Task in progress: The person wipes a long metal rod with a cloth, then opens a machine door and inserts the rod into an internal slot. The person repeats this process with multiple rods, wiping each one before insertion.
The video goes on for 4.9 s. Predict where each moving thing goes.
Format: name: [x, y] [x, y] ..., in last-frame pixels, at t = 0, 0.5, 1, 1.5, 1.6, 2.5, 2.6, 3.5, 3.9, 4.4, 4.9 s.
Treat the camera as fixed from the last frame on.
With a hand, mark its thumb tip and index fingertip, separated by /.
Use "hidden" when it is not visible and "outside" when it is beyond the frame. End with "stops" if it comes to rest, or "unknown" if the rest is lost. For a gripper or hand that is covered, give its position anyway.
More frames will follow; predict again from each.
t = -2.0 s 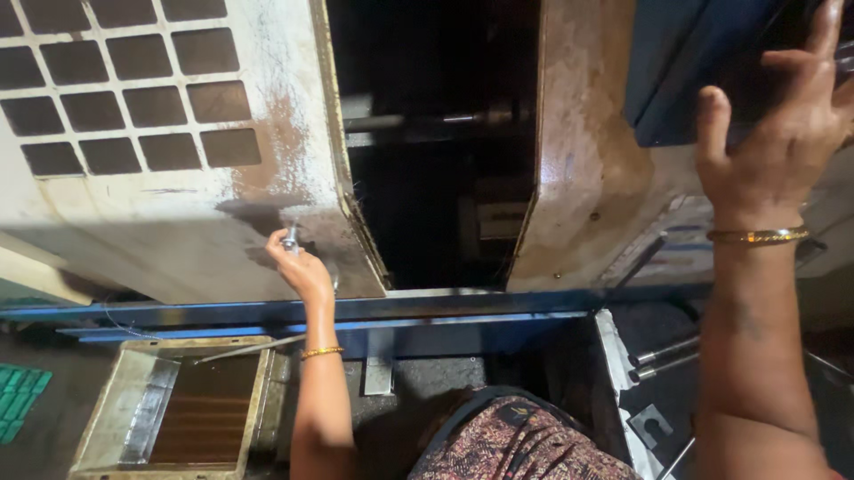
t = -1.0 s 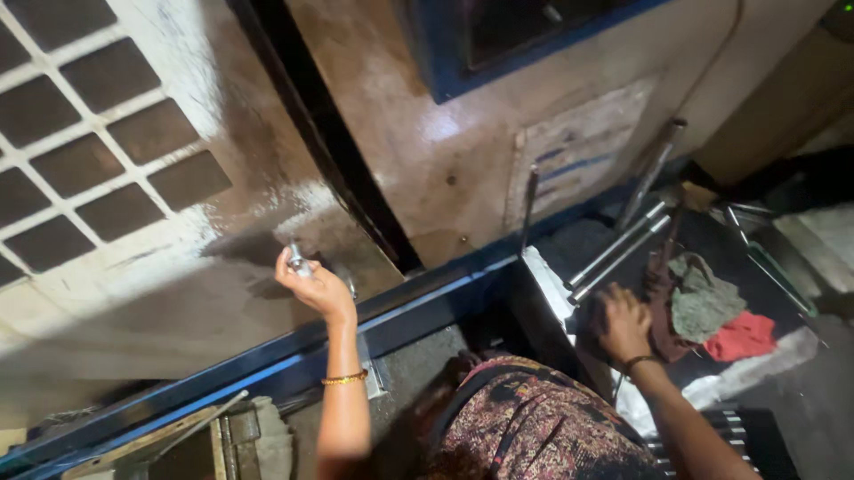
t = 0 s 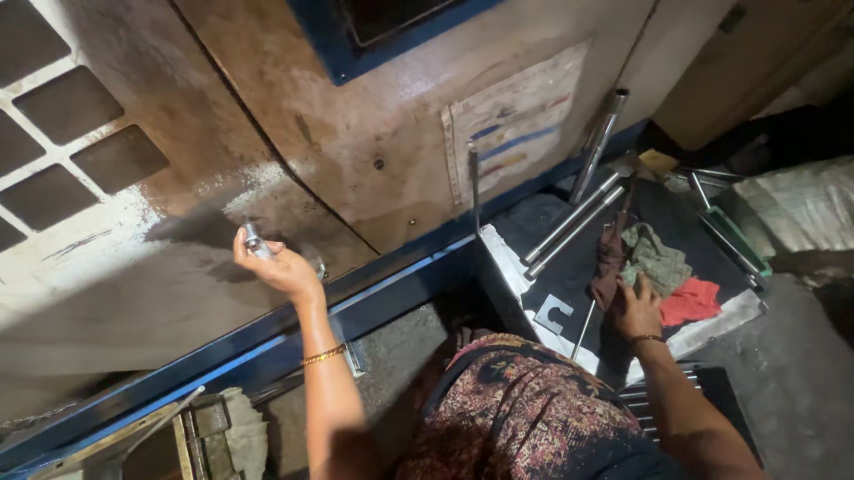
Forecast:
sliding machine door with grid window: [120, 213] [102, 229] stops
grey-green cloth: [654, 260] [652, 252] [659, 240] [492, 256] [471, 268] [461, 275] [465, 279] [444, 295] [427, 291] [425, 296] [412, 296]
long shiny hollow metal rod: [599, 144] [599, 144] [599, 144] [599, 144] [599, 144] [599, 144] [599, 144] [621, 149] [613, 157] [620, 168] [604, 208]
left hand: [271, 245]/[239, 232] [270, 243]/[237, 227] [343, 277]/[296, 275] [459, 264]/[464, 254] [449, 270]/[454, 259] [452, 280]/[457, 272] [446, 274]/[451, 272] [404, 252]/[441, 241] [368, 267]/[403, 251] [360, 273]/[393, 259] [352, 255]/[382, 250]
right hand: [614, 303]/[613, 272] [685, 257]/[687, 246] [724, 240]/[735, 212] [533, 237]/[521, 230] [507, 264]/[503, 243] [511, 315]/[503, 275] [511, 295]/[507, 270] [607, 160]/[609, 155] [622, 165]/[630, 151] [624, 167]/[634, 157] [635, 217]/[640, 214]

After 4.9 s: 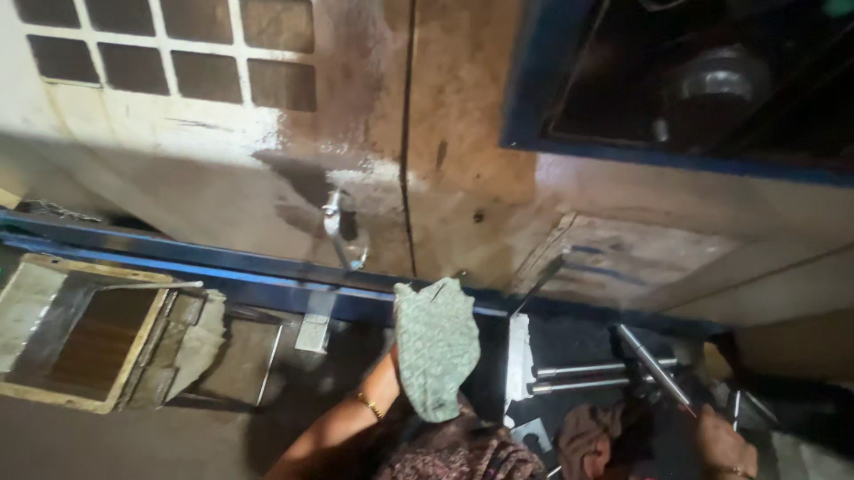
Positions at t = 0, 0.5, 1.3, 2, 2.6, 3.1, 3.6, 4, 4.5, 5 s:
grey-green cloth: [435, 344] [433, 362] [346, 295] [329, 278] [419, 353] [468, 361] [472, 365] [532, 398] [555, 432] [697, 465]
long shiny hollow metal rod: [663, 377] [498, 344] [396, 394] [373, 374] [385, 318] [470, 329] [498, 387] [666, 442] outside outside
left hand: [410, 282]/[441, 297] [432, 298]/[463, 291] [357, 263]/[373, 233] [287, 227]/[346, 220] [423, 330]/[443, 321] [480, 351]/[470, 326] [498, 387]/[485, 350] [535, 427]/[529, 383] [592, 432]/[586, 375] outside
right hand: [687, 404]/[694, 403] [521, 408]/[528, 384] [473, 439]/[474, 421] [465, 418]/[484, 392] [469, 411]/[473, 389] [519, 333]/[519, 304] [536, 373]/[554, 340] [799, 465]/[742, 444] outside outside

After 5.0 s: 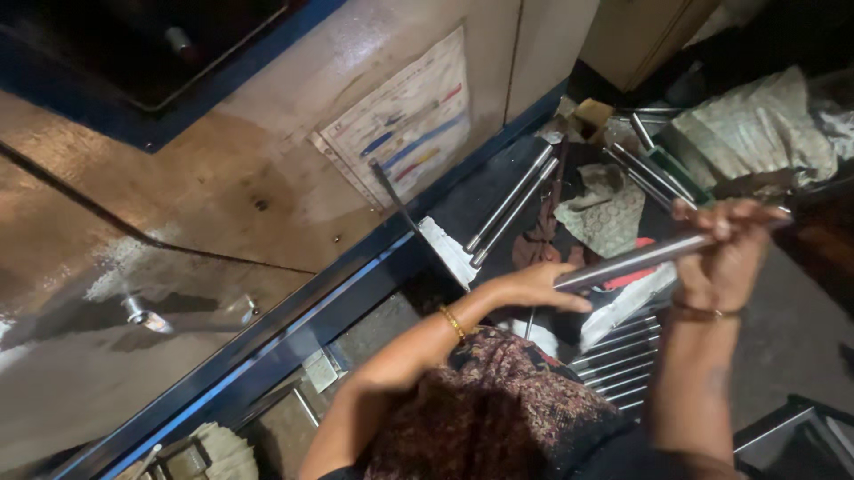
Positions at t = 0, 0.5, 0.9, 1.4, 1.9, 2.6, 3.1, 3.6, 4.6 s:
long shiny hollow metal rod: [667, 249] [514, 218] [519, 228] [539, 246] [522, 244] [547, 224] [468, 238] [405, 287] [376, 291]
red cloth: [630, 267] [622, 252] [671, 222] [508, 280] [619, 201] [538, 231] [492, 259] [467, 269] [519, 253]
left hand: [583, 298]/[580, 288] [508, 282]/[499, 280] [509, 287]/[501, 287] [501, 320]/[499, 312] [482, 327]/[477, 322] [516, 313]/[509, 305] [472, 305]/[453, 245] [343, 280]/[346, 294] [256, 322]/[274, 334]
right hand: [779, 223]/[735, 230] [616, 253]/[627, 249] [690, 232]/[693, 216] [509, 274]/[517, 271] [654, 168]/[626, 153] [558, 174]/[538, 156] [458, 268]/[466, 208] [444, 283]/[419, 244] [503, 245]/[503, 224]

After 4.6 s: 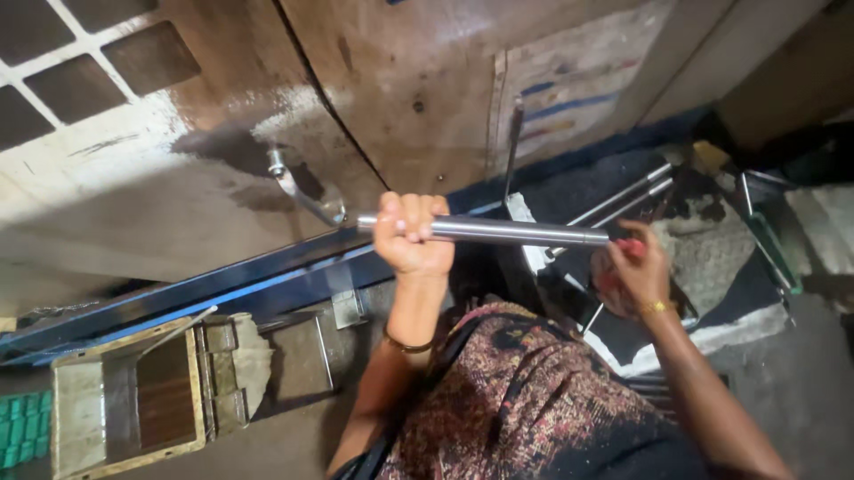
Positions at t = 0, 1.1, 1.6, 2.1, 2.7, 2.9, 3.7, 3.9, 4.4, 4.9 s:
long shiny hollow metal rod: [487, 231] [416, 256] [391, 272] [418, 264] [401, 262] [352, 266] [321, 283] [369, 271] [288, 278] [258, 292]
red cloth: [630, 251] [689, 310] stops
thin cleaning stick wrapped in brown rag: [611, 283] [627, 259] [616, 271] [611, 285] [609, 284] [580, 252] [467, 318] [457, 332] [514, 288] [531, 293]
left hand: [394, 206]/[400, 225] [350, 209]/[350, 231] [325, 205]/[321, 223] [390, 196]/[391, 204] [399, 236]/[395, 249] [340, 239]/[342, 256] [296, 259]/[306, 279] [346, 247]/[347, 262] [261, 267]/[274, 278] [218, 293]/[236, 300]
right hand: [611, 240]/[619, 220] [624, 259]/[637, 253] [627, 248]/[638, 252] [622, 250]/[645, 264] [634, 253]/[636, 249] [617, 261]/[615, 250] [557, 306]/[527, 279] [505, 290]/[490, 267] [613, 286]/[611, 257] [658, 285]/[641, 275]

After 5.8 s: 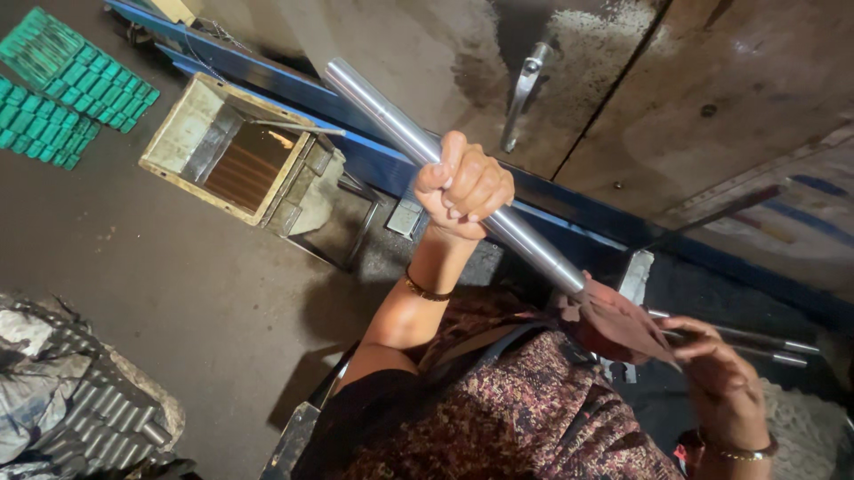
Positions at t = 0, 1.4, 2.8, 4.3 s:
long shiny hollow metal rod: [456, 177] [497, 192] [499, 190] [595, 260]
thin cleaning stick wrapped in brown rag: [614, 317] [834, 232] [686, 312] [675, 111]
left hand: [443, 169]/[441, 180] [504, 186]/[496, 199] [488, 178]/[478, 191] [631, 279]/[603, 277]
right hand: [736, 374]/[681, 350] [594, 299]/[649, 269] [773, 354]/[664, 343] [657, 292]/[632, 259]

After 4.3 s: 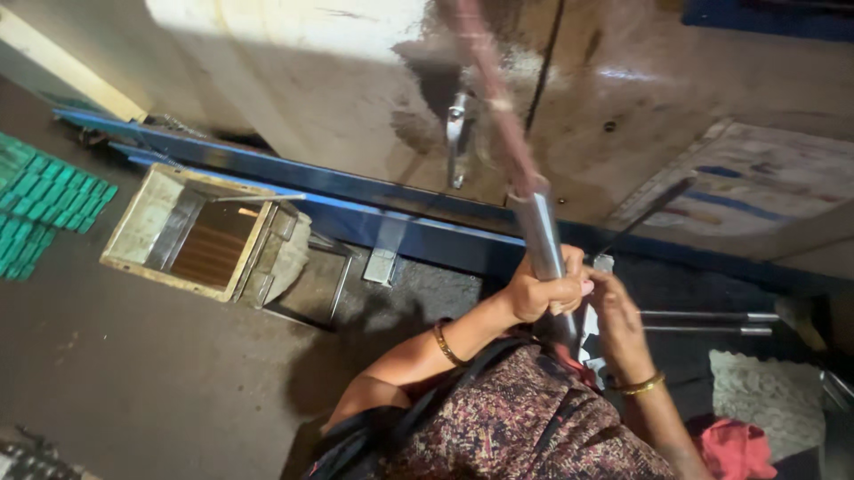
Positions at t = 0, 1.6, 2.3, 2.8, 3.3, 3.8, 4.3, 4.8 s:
long shiny hollow metal rod: [550, 273] [556, 271] [526, 301] [528, 282] [545, 299] [571, 311] [586, 312] [609, 321]
thin cleaning stick wrapped in brown rag: [518, 160] outside [694, 397] [685, 357] stops
left hand: [584, 285]/[560, 287] [548, 275]/[544, 263] [548, 291]/[528, 292] [562, 307]/[561, 305] [510, 264]/[504, 265] [516, 312]/[483, 294] [529, 253]/[493, 278] [553, 314]/[519, 294]
right hand: [613, 293]/[587, 266] outside [720, 366]/[746, 376] [574, 337]/[593, 286] [581, 360]/[598, 324] [656, 343]/[649, 314] [663, 345]/[657, 318] [665, 331]/[694, 321]

